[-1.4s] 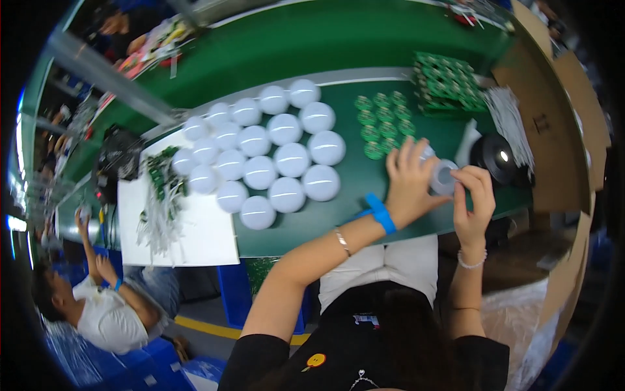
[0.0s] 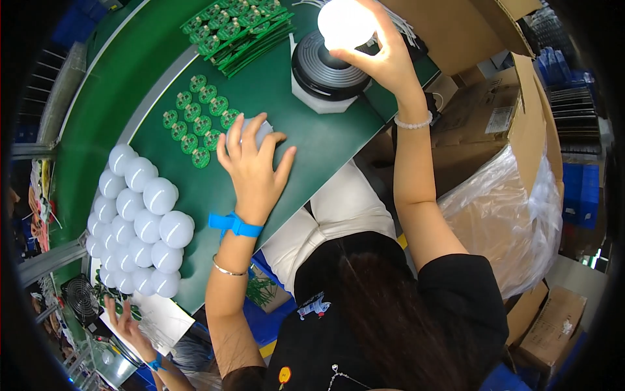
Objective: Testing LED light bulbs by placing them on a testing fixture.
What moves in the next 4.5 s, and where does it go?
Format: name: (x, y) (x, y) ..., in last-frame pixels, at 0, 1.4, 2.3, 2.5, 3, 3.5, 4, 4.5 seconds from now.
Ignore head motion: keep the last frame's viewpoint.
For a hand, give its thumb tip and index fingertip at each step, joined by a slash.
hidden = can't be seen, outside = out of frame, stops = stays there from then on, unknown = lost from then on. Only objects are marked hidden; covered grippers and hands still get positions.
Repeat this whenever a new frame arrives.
white plastic bulb shell: (346, 23) (351, 37) hidden hidden hidden hidden hidden hidden
white plastic bulb shell: (257, 133) (257, 133) (273, 130) (279, 134) (389, 43) (349, 21) (362, 29) (370, 19)
right hand: (339, 52)/(351, 6) (344, 72)/(345, 16) (431, 39)/(436, 26) (297, 164)/(276, 125) (361, 63)/(402, 20) (338, 51)/(344, 2) (357, 46)/(372, 5) (359, 45)/outside

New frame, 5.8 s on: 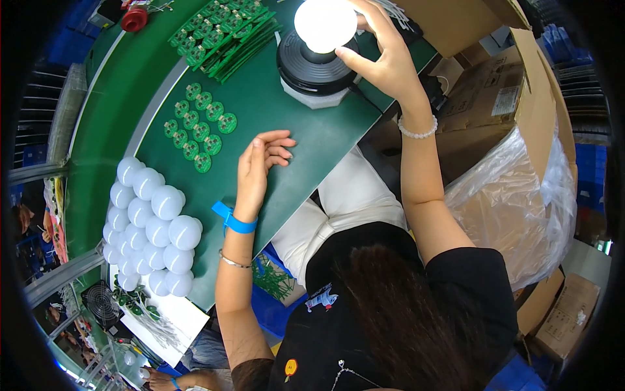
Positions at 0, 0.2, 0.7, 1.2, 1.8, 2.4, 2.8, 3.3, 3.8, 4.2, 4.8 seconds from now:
white plastic bulb shell: (325, 22) (316, 23) (327, 25) (318, 18) (275, 187) (145, 306) (140, 282) (140, 285) stops
white plastic bulb shell: hidden hidden hidden hidden (104, 248) (104, 248) (104, 248) (104, 248) (104, 248) (89, 198) (98, 227)
right hand: (339, 53)/(352, 3) (323, 48)/outside (332, 53)/(338, 3) (308, 45)/outside (287, 194)/(263, 159) (285, 190)/(274, 177) (285, 189)/(276, 177) (284, 188)/(276, 178) (285, 181)/(281, 175) (286, 179)/(283, 173) (288, 177)/(284, 172)

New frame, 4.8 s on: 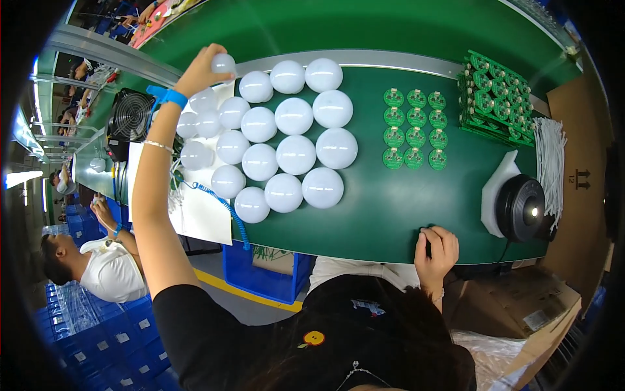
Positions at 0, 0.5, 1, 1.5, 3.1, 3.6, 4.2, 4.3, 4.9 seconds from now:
white plastic bulb shell: (224, 66) (222, 85) (197, 109) stops
white plastic bulb shell: (228, 182) (228, 182) (228, 182) (226, 180) (226, 195) (216, 172) (210, 151) (210, 151) (208, 158)
left hand: (231, 76)/(224, 51) (231, 91)/(230, 63) (218, 75)/(216, 58) (235, 195)/(219, 166) (215, 196)/(201, 177) (230, 183)/(203, 160) (212, 157)/(197, 136) (215, 156)/(197, 135) (226, 186)/(198, 167)

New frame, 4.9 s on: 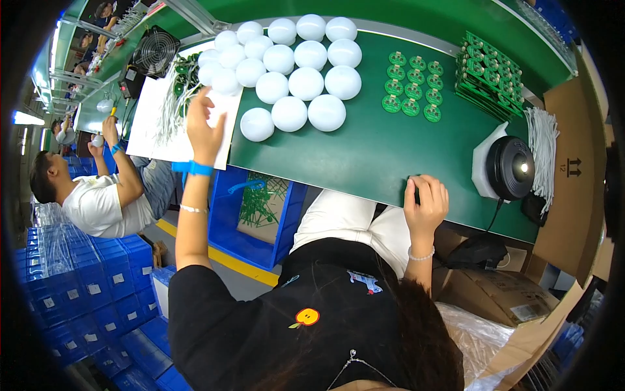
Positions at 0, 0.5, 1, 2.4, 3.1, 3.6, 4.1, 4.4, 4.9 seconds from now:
white plastic bulb shell: (257, 124) (201, 107) (200, 97) stops
white plastic bulb shell: (272, 88) (272, 88) (272, 88) (272, 88) (236, 103) stops
white plastic bulb shell: (326, 112) (326, 112) (326, 112) (326, 112) (326, 112) (282, 109) (264, 103) stops
white plastic bulb shell: (306, 83) (306, 83) (306, 83) (306, 83) (306, 83) (288, 79) stops
white plastic bulb shell: (343, 82) (343, 82) (343, 82) (343, 82) (343, 82) (343, 82) (343, 82) (335, 82) (315, 83)
left hand: (235, 111)/(214, 87) (214, 112)/(193, 94) (224, 109)/(205, 88) (281, 106)/(276, 78) (321, 145)/(316, 110) (283, 126)/(294, 115) (309, 122)/(313, 96) (340, 100)/(353, 86) (359, 72)/(361, 41)

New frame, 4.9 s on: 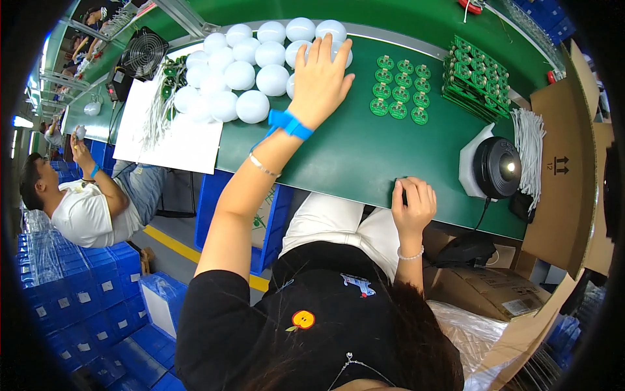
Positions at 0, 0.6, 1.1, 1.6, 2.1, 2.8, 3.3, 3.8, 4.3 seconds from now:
white plastic bulb shell: (336, 56) (182, 118) (177, 119) stops
left hand: (347, 76)/(350, 45) (207, 126)/(176, 111) (186, 126)/(169, 105) (192, 130)/(165, 119) (186, 136)/(156, 128) (379, 188)/(385, 172) (386, 190)/(396, 182) (382, 189)/(394, 182) (394, 200)/(402, 193)
right hand: (399, 182)/(402, 183) (400, 181)/(403, 181) (402, 181)/(405, 182) (401, 181)/(403, 182) (413, 214)/(414, 213) (455, 381)/(451, 382) (465, 317)/(464, 321) (464, 331)/(462, 335) (485, 390)/(480, 389)

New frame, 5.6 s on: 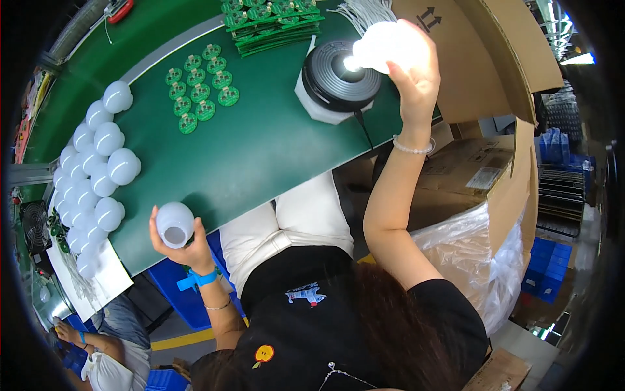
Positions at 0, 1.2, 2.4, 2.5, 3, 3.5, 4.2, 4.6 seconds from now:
white plastic bulb shell: (391, 47) (372, 45) (376, 49) (372, 44) (366, 39) (392, 49) hidden hidden
white plastic bulb shell: (175, 224) (181, 216) (182, 215) (182, 216) (183, 216) (184, 216) (260, 193) (276, 202)
left hand: (201, 214)/(150, 219) (200, 206)/(156, 209) (203, 208)/(159, 208) (201, 207)/(159, 207) (200, 210)/(161, 208) (200, 209)/(161, 207) (264, 223)/(239, 163) (237, 227)/(272, 177)
right hand: (388, 65)/(404, 28) (346, 66)/(390, 24) (351, 58)/(402, 15) (356, 63)/(398, 22) (351, 49)/(358, 32) (366, 74)/(405, 34) (354, 225)/(356, 133) (275, 248)/(280, 159)

